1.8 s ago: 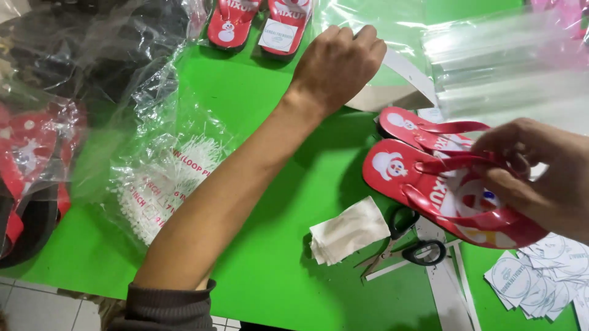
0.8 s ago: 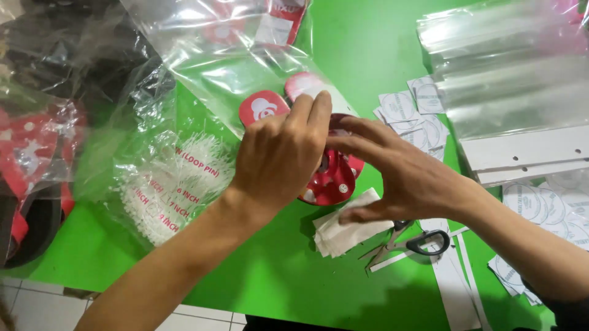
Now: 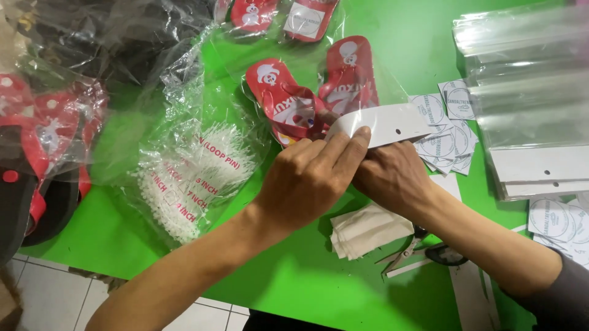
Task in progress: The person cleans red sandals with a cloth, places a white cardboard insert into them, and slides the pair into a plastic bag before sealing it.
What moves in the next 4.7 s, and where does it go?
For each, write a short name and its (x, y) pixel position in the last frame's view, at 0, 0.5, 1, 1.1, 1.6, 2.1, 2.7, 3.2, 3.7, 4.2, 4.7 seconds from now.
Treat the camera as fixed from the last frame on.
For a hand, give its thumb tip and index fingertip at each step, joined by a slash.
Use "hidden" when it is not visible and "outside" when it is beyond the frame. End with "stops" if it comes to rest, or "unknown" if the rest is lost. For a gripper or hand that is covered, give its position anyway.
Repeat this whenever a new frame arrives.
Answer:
pair of red sandals: (318, 97) (324, 94) (324, 77) (325, 75) (322, 73) (312, 67) (303, 73) stops
clear plastic bag with white header: (318, 92) (324, 94) (330, 85) (330, 83) (330, 82) (326, 90) (325, 99) (320, 99) (329, 96) stops
white square paper label: (458, 99) (458, 99) (458, 99) (458, 99) (458, 99) (458, 99) (458, 99) (458, 99) (458, 99) (460, 95) (476, 99)
left hand: (340, 139)/(363, 127) (364, 136)/(364, 145) (372, 129)/(371, 140) (364, 121)/(370, 114) (358, 122)/(367, 116) (402, 145)/(398, 153) (383, 157)/(375, 177) (369, 166)/(365, 136) (370, 185)/(360, 152) (364, 199)/(359, 157) (344, 155)/(343, 167)
right hand: (358, 155)/(372, 176) (381, 151)/(388, 165) (395, 131)/(395, 152) (392, 131)/(392, 149) (383, 124)/(394, 150) (376, 130)/(349, 101) (324, 136)/(313, 116) (389, 183)/(381, 172) (438, 119)/(434, 82) (444, 103)/(445, 95) (490, 112)/(486, 99)

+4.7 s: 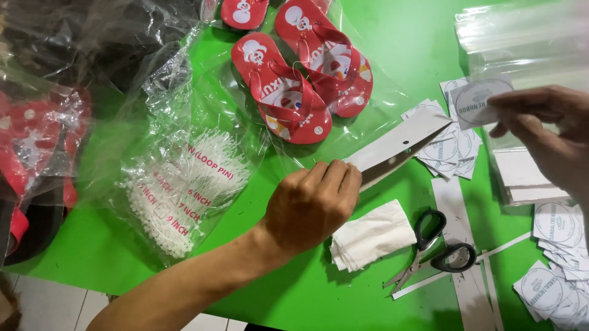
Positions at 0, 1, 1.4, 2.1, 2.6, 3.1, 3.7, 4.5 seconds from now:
pair of red sandals: (302, 74) (302, 74) (302, 74) (290, 87) (293, 85) (288, 85) (290, 86) (285, 86)
clear plastic bag with white header: (327, 101) (326, 108) (326, 116) (314, 119) (309, 119) (304, 118) stops
white square paper label: (482, 101) (354, 110) (297, 114) (271, 107) (275, 106) (267, 109) (268, 110) (260, 111)
left hand: (343, 165)/(343, 176) (358, 166)/(356, 172) (378, 190)/(373, 193) (377, 185)/(371, 199) (374, 186)/(369, 197) (365, 192)/(364, 205) (368, 193)/(366, 200) (366, 199)/(366, 209)
right hand: (497, 115)/(493, 100) (390, 186)/(397, 186) (327, 127)/(316, 112) (298, 139)/(287, 108) (296, 128)/(284, 125) (304, 124)/(290, 110) (285, 145)/(281, 116) (284, 132)/(272, 114)

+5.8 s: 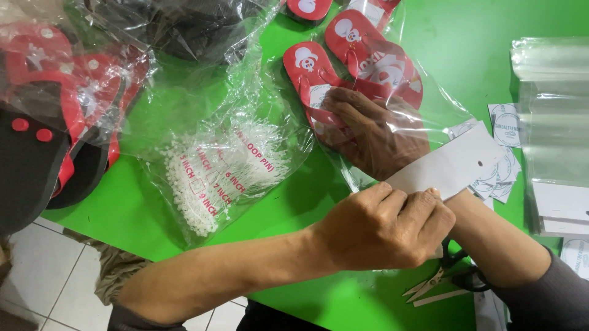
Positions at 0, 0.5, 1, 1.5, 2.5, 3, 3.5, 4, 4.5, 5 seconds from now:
pair of red sandals: (350, 81) (351, 80) (352, 81) (354, 82) (374, 59) (408, 65) (453, 73) (451, 90) (435, 96) (442, 93)
clear plastic bag with white header: (377, 115) (380, 115) (382, 115) (386, 110) (429, 90) (459, 69) (509, 33) (492, 48) (482, 71) (477, 70)
white square paper label: (321, 97) (324, 97) (325, 97) (330, 99) (345, 96) hidden hidden hidden hidden hidden
left hand: (431, 204)/(425, 213) (432, 194)/(424, 214) (441, 197)/(426, 215) (440, 190)/(429, 204) (455, 172)/(494, 86) unknown
right hand: (325, 130)/(326, 102) (324, 127)/(330, 102) (322, 127)/(331, 106) (373, 168)/(364, 127) (535, 75)/(543, 63) unknown

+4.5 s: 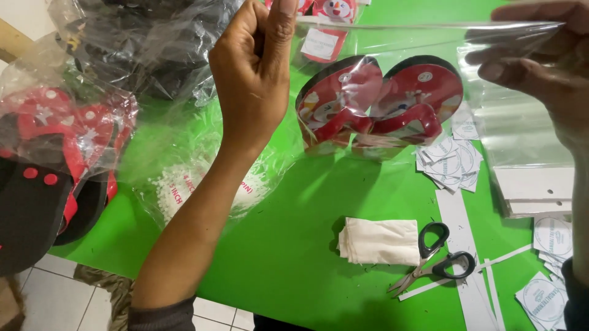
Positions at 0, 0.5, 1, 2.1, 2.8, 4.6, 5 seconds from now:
pair of red sandals: (379, 106) (388, 102) (384, 121) (400, 98) (427, 50) (415, 49) (415, 49)
clear plastic bag with white header: (396, 83) (397, 82) (388, 105) (405, 86) (429, 44) (415, 52) (415, 52)
white square paper label: hidden hidden (420, 130) (434, 106) (459, 45) (440, 44) (440, 44)
left hand: (290, 9)/(274, 55) (320, 47)/(301, 3) (315, 35)/(322, 61) (319, 80)/(316, 91) (339, 170)/(332, 167) (338, 178)/(331, 171) (319, 233)/(313, 215)
right hand: (483, 73)/(504, 14) (511, 14)/(509, 35) (472, 29)/(456, 48) (498, 11)/(479, 23) (483, 4)/(502, 7) (513, 134)/(526, 102) (499, 155)/(499, 129)

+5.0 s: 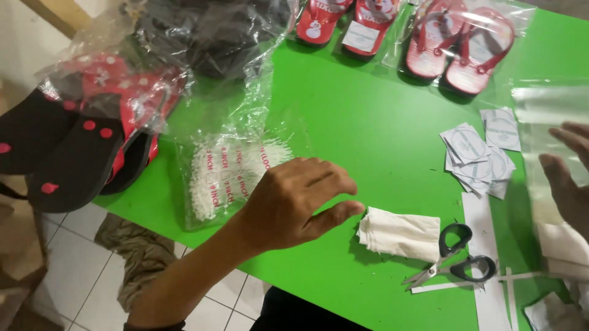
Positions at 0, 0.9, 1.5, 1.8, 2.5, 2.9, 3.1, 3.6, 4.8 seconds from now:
red sandal with winking snowman: (97, 143) (100, 129) (182, 238) (395, 151) (418, 182) (371, 122) (369, 117) (420, 135) (419, 110)
red sandal with black sole: (78, 161) (51, 128) (233, 249) (455, 115) (479, 171) (476, 177) (474, 184) (465, 206) (386, 176)
left hand: (357, 202)/(349, 189) (128, 167)/(81, 140) (181, 238)/(197, 215) (410, 180)/(400, 156) (430, 180)/(434, 182) (371, 121)/(367, 120) (377, 124)/(366, 123) (421, 179)/(426, 142) (381, 171)/(385, 151)
right hand: (539, 160)/(541, 134) (467, 203)/(463, 193) (459, 211)/(464, 200) (453, 228)/(461, 213) (521, 186)/(508, 180) (532, 176)/(514, 166) (533, 177)/(517, 151) (522, 185)/(502, 150) (413, 162)/(413, 152)

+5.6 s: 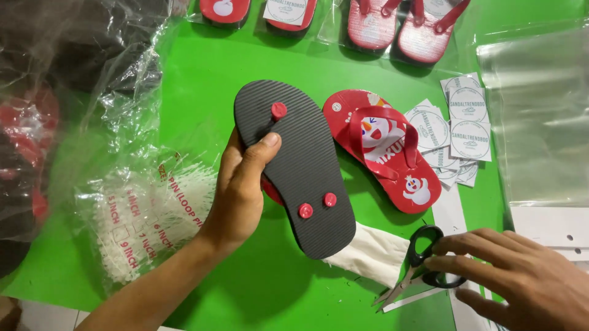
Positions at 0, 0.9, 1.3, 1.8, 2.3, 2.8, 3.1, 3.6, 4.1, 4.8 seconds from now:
red sandal with black sole: (294, 167) (303, 160) (304, 156) (328, 175) (315, 187) (339, 146) (340, 152) (332, 171) (320, 159) (317, 154)
black-handled scissors: (421, 267) (423, 281) (439, 290) (423, 238) (414, 200) (423, 147) (421, 146) (413, 162) (423, 163) (409, 196)
folded white cloth: (373, 256) (373, 256) (373, 256) (362, 257) (349, 276) stops
left hand: (271, 140)/(283, 116) (266, 141)/(289, 140) (262, 147)/(290, 141) (302, 165)/(300, 152) (281, 156)/(287, 160) (285, 150)/(298, 140) (297, 149)/(284, 105) (302, 151)/(319, 150) (284, 145)/(297, 129) (253, 141)/(273, 105)
right hand: (452, 294)/(426, 262) (444, 293)/(414, 252) (468, 321)/(427, 263) (429, 260)/(409, 225) (391, 249)/(397, 185) (388, 170)/(397, 141) (385, 174)/(395, 143) (377, 190)/(385, 162) (386, 191)/(387, 161) (374, 207)/(389, 174)

